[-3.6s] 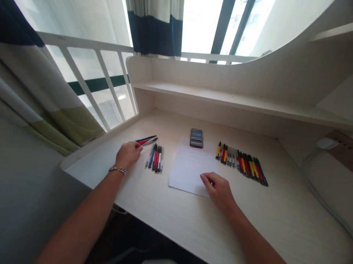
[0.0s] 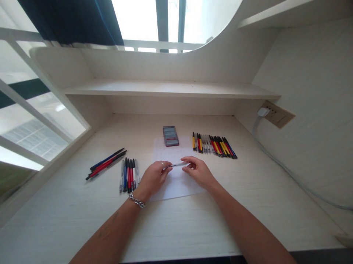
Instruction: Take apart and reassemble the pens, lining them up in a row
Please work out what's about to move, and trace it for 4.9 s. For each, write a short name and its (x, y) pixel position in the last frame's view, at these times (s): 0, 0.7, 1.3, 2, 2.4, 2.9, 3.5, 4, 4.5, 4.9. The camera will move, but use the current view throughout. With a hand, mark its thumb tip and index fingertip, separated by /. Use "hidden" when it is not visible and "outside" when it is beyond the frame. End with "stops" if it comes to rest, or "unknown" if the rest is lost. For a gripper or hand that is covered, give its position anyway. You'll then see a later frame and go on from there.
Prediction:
clear ballpoint pen: (176, 165) (178, 166) (173, 167) (165, 165) (165, 165) (165, 166) (162, 164) (162, 164) (164, 163) (164, 161)
clear pen barrel: hidden hidden (183, 165) (191, 160) (187, 156) (176, 152) stops
thin dark ink refill: hidden hidden (175, 166) (174, 163) (172, 162) (171, 163) (169, 161) (168, 161) (173, 162) (180, 156)
left hand: (171, 169)/(173, 167) (171, 170)/(176, 164) (169, 171)/(176, 165) (165, 168)/(170, 165) (164, 167)/(169, 165) (164, 168)/(169, 165) (162, 167)/(167, 165) (162, 166)/(166, 164) (163, 166)/(169, 163) (164, 164)/(167, 162)
right hand: (183, 167)/(182, 161) (183, 167)/(181, 162) (185, 166)/(182, 162) (194, 162)/(193, 158) (186, 156)/(184, 153) (180, 150)/(178, 149) (185, 157)/(182, 157) (181, 155)/(178, 154) (182, 161)/(179, 161) (188, 156)/(185, 155)

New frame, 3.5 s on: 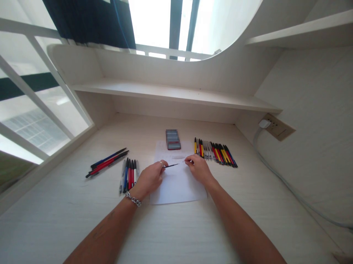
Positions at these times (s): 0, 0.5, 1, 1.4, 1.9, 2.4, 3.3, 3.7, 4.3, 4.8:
thin dark ink refill: (172, 165) (171, 165) (176, 166) (182, 161) stops
black pen push button: hidden hidden hidden hidden hidden (174, 171) (182, 164) stops
left hand: (163, 170)/(168, 168) (163, 169)/(168, 167) (165, 169)/(171, 166) (166, 168)/(169, 166) (172, 173)/(173, 169) (173, 171)/(171, 165) (169, 171)/(171, 168) (171, 172)/(171, 169) stops
right hand: (187, 162)/(184, 162) (182, 159)/(180, 158) (184, 165)/(181, 165) (189, 161)/(186, 160) (177, 166)/(174, 169) (177, 168)/(173, 169) (186, 164)/(181, 163) (182, 164)/(178, 162) (177, 172)/(174, 169) (183, 167)/(178, 164)

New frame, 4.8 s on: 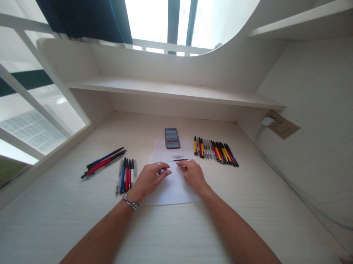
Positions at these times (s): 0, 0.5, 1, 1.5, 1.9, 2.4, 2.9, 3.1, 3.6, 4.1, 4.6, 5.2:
clear ballpoint pen: (164, 170) (167, 171) (166, 171) (168, 170) (162, 167) (165, 167) (165, 168) (165, 168) (166, 168) (168, 169) (169, 166) (167, 163)
left hand: (171, 172)/(170, 168) (172, 173)/(173, 170) (171, 173)/(172, 170) (172, 171)/(173, 170) (166, 167)/(168, 165) (169, 168)/(172, 166) (170, 168)/(172, 166) (170, 168)/(172, 166) (170, 170)/(173, 167) (172, 171)/(175, 168) (172, 170)/(174, 167) (169, 163)/(168, 162)
right hand: (183, 167)/(177, 163) (175, 172)/(173, 170) (183, 169)/(181, 167) (185, 168)/(181, 168) (191, 164)/(188, 162) (187, 169)/(183, 168) (185, 165)/(182, 163) (182, 167)/(180, 165) (184, 165)/(180, 164) (180, 166)/(178, 163) (183, 164)/(180, 160) (186, 160)/(183, 160)

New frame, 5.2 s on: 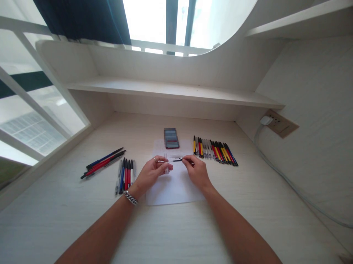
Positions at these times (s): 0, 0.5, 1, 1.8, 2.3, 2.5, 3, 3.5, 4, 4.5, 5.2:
thin dark ink refill: (178, 161) (178, 161) (178, 161) (178, 161) (179, 160) (179, 163) (183, 160) (175, 167) (177, 167) (176, 168) (174, 162)
black pen push button: (181, 158) (181, 159) (178, 163) (174, 169) hidden hidden hidden hidden hidden hidden hidden
left hand: (168, 163)/(167, 163) (169, 164)/(167, 164) (171, 170)/(173, 168) (172, 172)/(175, 170) (171, 168)/(171, 166) (169, 168)/(170, 166) (166, 166)/(167, 163) (169, 170)/(172, 168) (171, 172)/(173, 170) (170, 172)/(173, 169) (167, 167)/(168, 166)
right hand: (184, 161)/(182, 160) (184, 161)/(182, 160) (183, 163)/(179, 162) (177, 169)/(173, 166) (184, 162)/(182, 159) (184, 163)/(184, 164) (189, 161)/(186, 161) (184, 164)/(179, 164) (183, 163)/(180, 161) (183, 166)/(181, 163) (189, 157)/(185, 156)

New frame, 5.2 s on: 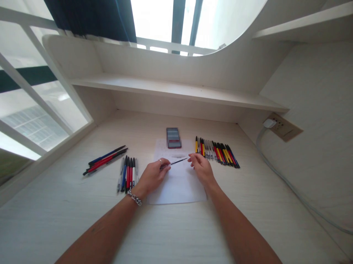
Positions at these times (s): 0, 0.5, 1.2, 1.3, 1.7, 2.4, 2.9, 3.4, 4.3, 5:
clear pen barrel: (178, 155) (178, 155) (178, 155) (178, 155) (178, 155) (178, 154) (186, 159) (178, 168) (196, 163) (194, 165)
right hand: (192, 157)/(188, 157) (181, 157)/(180, 158) (195, 159)/(192, 157) (194, 159)/(191, 158) (192, 161)/(188, 160) (186, 155)/(183, 153) (189, 157)/(187, 157) (183, 168)/(183, 166) (201, 163)/(200, 161) (199, 165)/(196, 163)

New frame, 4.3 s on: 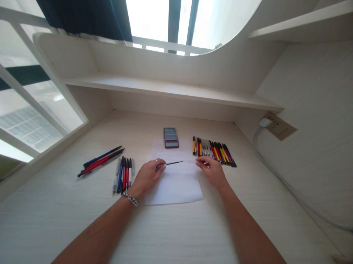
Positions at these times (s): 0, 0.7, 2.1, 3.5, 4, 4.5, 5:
clear ballpoint pen: (161, 166) (163, 166) (174, 170) (173, 171) (173, 171) (174, 175) (215, 169)
clear pen barrel: (192, 162) (190, 164) (183, 169) hidden hidden hidden hidden
left hand: (165, 167)/(167, 165) (166, 168)/(169, 166) (170, 172)/(173, 172) (171, 172)/(174, 170) (172, 173)/(174, 169) (176, 177)/(175, 168) (172, 176)/(171, 173)
right hand: (198, 162)/(196, 160) (195, 165)/(193, 162) (190, 169)/(188, 168) (187, 169)/(186, 173) (188, 167)/(186, 172) (178, 177)/(174, 167) (222, 150)/(218, 162)

